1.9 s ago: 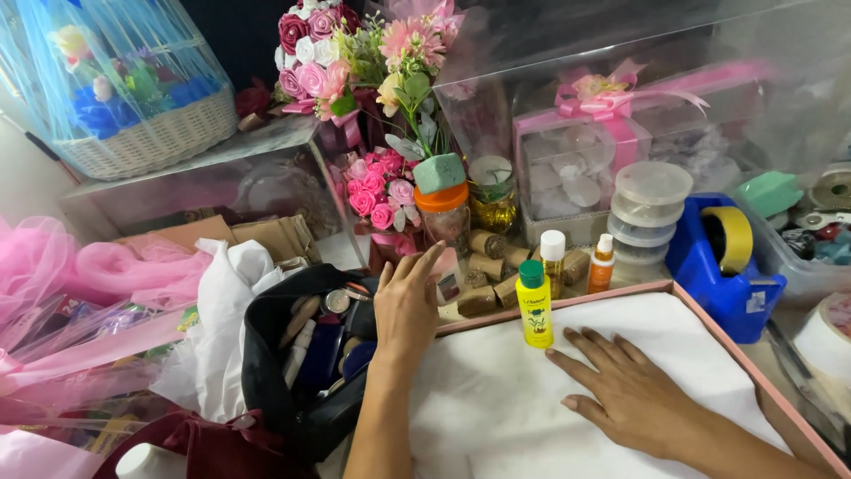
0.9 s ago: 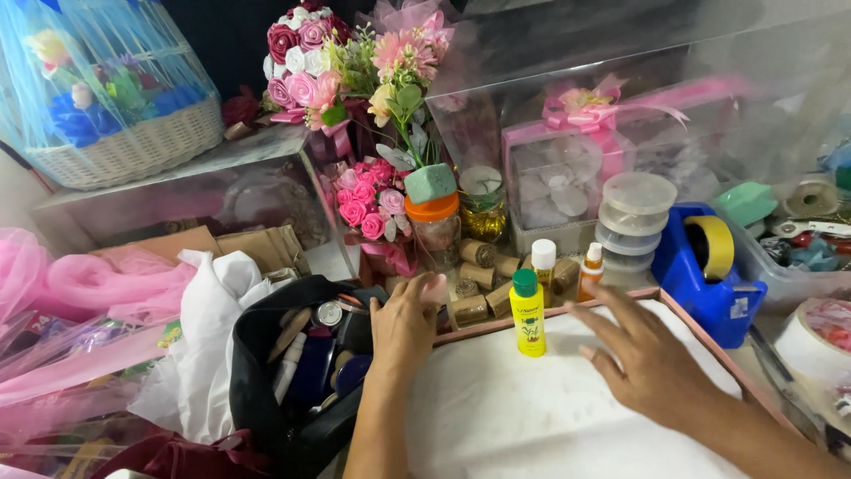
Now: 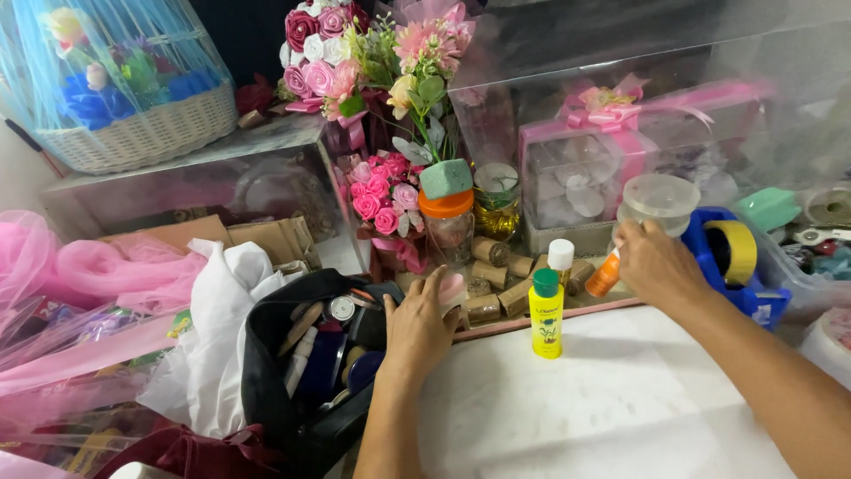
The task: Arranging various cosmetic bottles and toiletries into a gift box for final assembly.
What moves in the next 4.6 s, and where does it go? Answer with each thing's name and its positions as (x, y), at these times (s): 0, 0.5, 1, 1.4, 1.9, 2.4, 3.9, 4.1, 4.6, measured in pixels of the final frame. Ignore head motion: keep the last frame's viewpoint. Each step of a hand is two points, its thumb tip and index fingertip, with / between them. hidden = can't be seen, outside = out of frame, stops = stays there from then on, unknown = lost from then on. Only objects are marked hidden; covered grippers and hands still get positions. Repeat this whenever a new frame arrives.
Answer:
small orange spray bottle with white top: (605, 274) (595, 324) (596, 313) stops
clear pen with black cap: hidden hidden (792, 357) (792, 357) (792, 357) hidden hidden (797, 351) outside
left hand: (452, 315)/(442, 267) (451, 315)/(440, 268) (452, 313)/(442, 269) (454, 313)/(445, 269) (453, 312)/(444, 269) (458, 313)/(444, 268) (606, 287)/(626, 242) (606, 291)/(626, 252) (613, 296)/(624, 248)
right hand: (625, 249)/(624, 241) (606, 291)/(595, 286) (593, 302)/(595, 285) (586, 300)/(587, 292) (589, 303)/(590, 297) (626, 303)/(609, 256) (793, 398)/(818, 418) (802, 382)/(830, 404) outside

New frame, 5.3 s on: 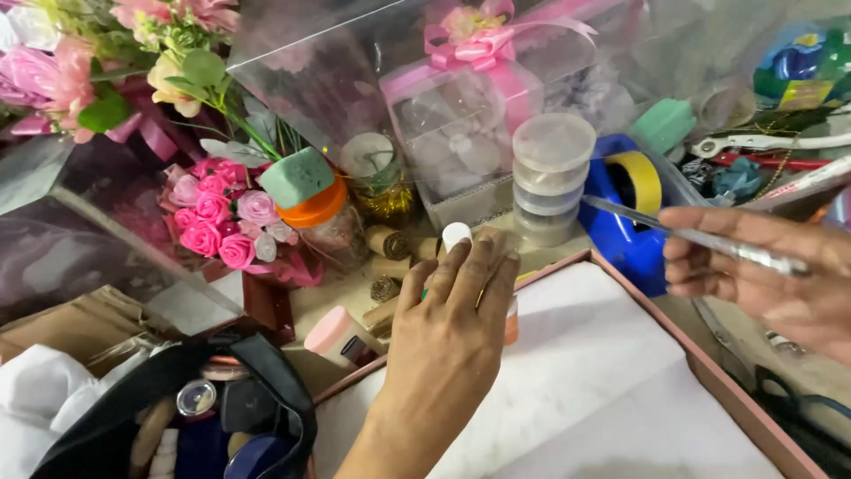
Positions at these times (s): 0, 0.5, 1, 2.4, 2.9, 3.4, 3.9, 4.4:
clear pen with black cap: (691, 236) (560, 213) (532, 233) (465, 236) (476, 231) (489, 223) (554, 246) (585, 301)
left hand: (488, 298)/(509, 255) (506, 301)/(500, 263) (500, 289)/(496, 273) (468, 298)/(475, 286) (467, 297)/(475, 286) (469, 293)/(477, 287) (480, 294)/(483, 292) (469, 303)/(478, 298)
right hand: (732, 264)/(669, 216) (556, 188)/(535, 219) (516, 231)/(509, 260) (462, 265)/(451, 266) (467, 255)/(458, 260) (476, 252)/(481, 263) (531, 262)/(536, 287) (567, 306)/(545, 306)

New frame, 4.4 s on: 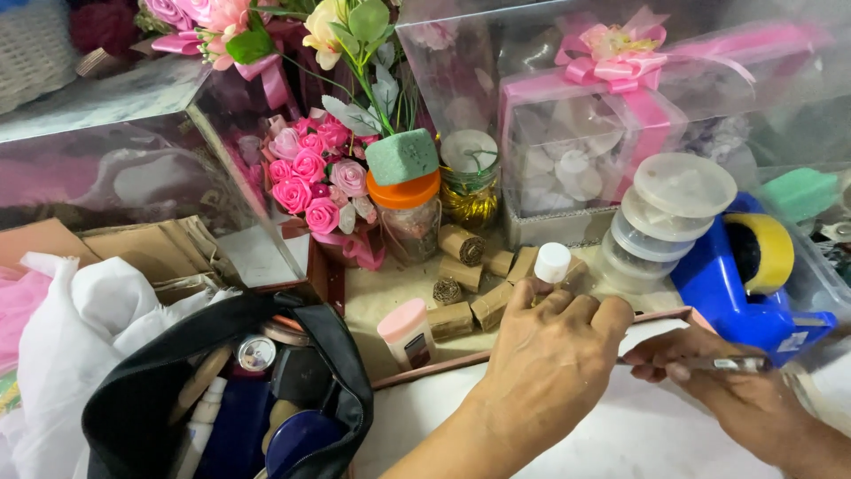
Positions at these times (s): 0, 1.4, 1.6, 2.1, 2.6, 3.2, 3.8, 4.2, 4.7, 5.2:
small orange spray bottle with white top: hidden hidden hidden hidden hidden hidden (527, 291) (514, 292) (513, 293) (502, 295)
clear pen with black cap: (694, 363) (673, 467) (689, 464) (703, 374) (700, 344) (759, 307) (789, 339) (786, 360) outside outside
left hand: (583, 332)/(600, 330) (588, 329)/(601, 327) (588, 328)/(604, 326) (587, 329)/(602, 330) (591, 331)/(605, 328) (586, 279)/(584, 282) (518, 264)/(515, 263) (511, 286)/(509, 284) (518, 294)/(522, 279) (491, 254)/(504, 237)
right hand: (670, 363)/(640, 355) (629, 449)/(606, 417) (648, 449)/(618, 417) (674, 375)/(651, 376) (677, 340)/(663, 359) (812, 298)/(781, 295) outside/(831, 323) outside/(836, 348) outside outside

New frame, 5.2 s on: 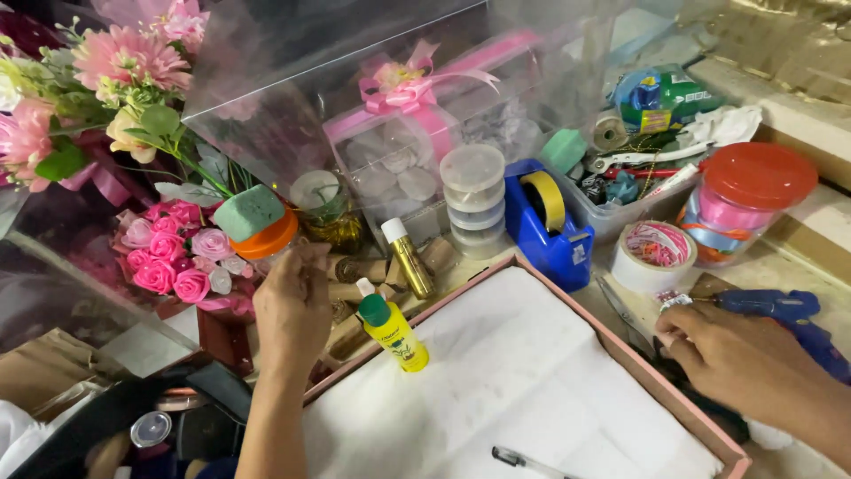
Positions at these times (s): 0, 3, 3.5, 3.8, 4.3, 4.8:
clear pen with black cap: (539, 466) (539, 466) (539, 466) (539, 466) (539, 466) (531, 433)
left hand: (321, 266)/(330, 250) (403, 473)/(403, 446) (421, 397)/(412, 391) (410, 394)/(402, 386) (402, 385)/(394, 382) (434, 388)/(429, 373)
right hand: (671, 344)/(662, 338) (614, 330)/(630, 328) (654, 366)/(635, 340) (628, 382)/(607, 368) unknown

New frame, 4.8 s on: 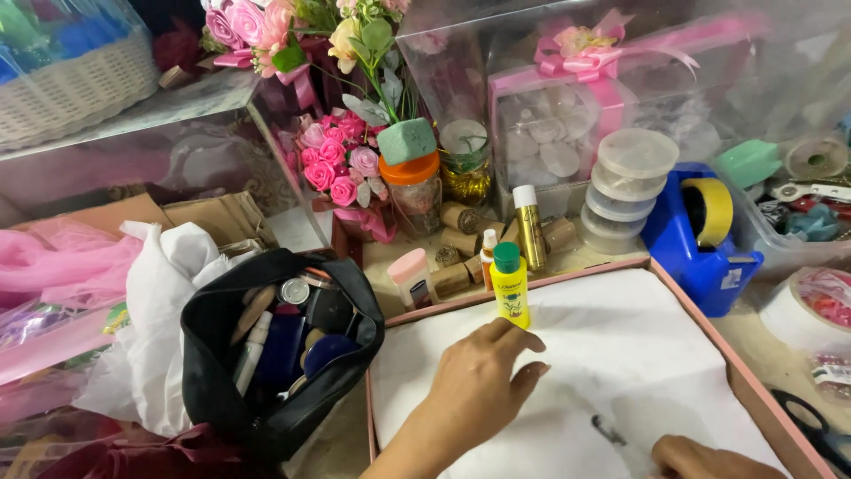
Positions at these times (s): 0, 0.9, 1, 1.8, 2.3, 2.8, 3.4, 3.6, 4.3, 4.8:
clear pen with black cap: (628, 448) (584, 234) (581, 237) (578, 237) (576, 236) (577, 233) (576, 235) (569, 236) (560, 247) (557, 245)
left hand: (542, 365)/(538, 349) (596, 367)/(597, 360) (600, 364)/(599, 355) (599, 364)/(576, 346) (599, 363)/(576, 344) (595, 360)/(575, 341) (594, 361)/(581, 342) (594, 362)/(585, 343) (594, 362)/(578, 341) (594, 362)/(576, 341)
right hand: (685, 454)/(674, 456) (573, 255)/(569, 258) (570, 255)/(566, 265) (558, 277)/(556, 282) (561, 276)/(558, 280) (566, 275)/(564, 280) (566, 280)/(567, 283) (556, 281)/(557, 286) (548, 294)/(553, 296) (547, 289)/(549, 297)

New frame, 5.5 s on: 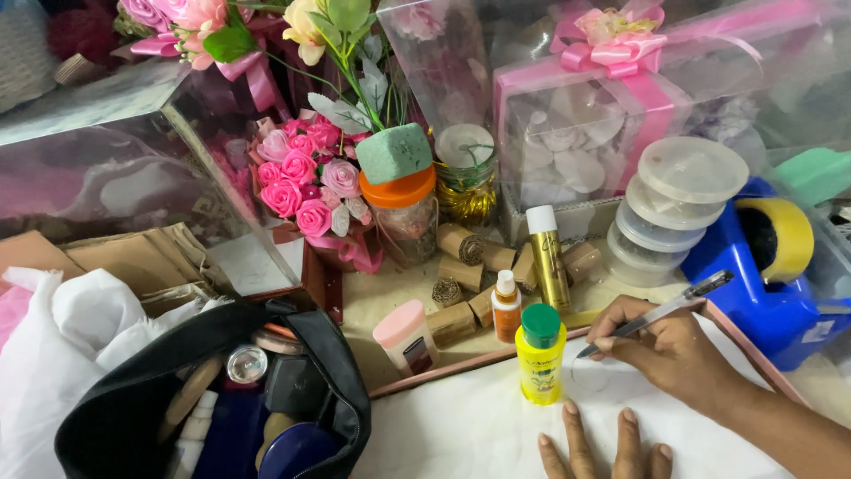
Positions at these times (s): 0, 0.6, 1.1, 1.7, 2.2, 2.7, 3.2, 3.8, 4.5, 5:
clear pen with black cap: (654, 314) (668, 311) (652, 334) (652, 330) (657, 327) (651, 328) (654, 323) (662, 310) (670, 307) hidden
left hand: (659, 445)/(630, 416) (664, 451)/(656, 431) (662, 451)/(649, 427) (661, 451)/(643, 422) (659, 449)/(639, 419) (663, 444)/(659, 436) (664, 448)/(659, 436) (665, 447)/(659, 437) (663, 446)/(659, 434) outside/(656, 434)
right hand: (599, 341)/(600, 344) (608, 338)/(608, 345) (598, 363)/(601, 367) (603, 364)/(606, 370) (609, 360)/(614, 368) (605, 362)/(610, 369) (611, 356)/(617, 365) (620, 346)/(621, 357) (623, 339)/(623, 352) outside

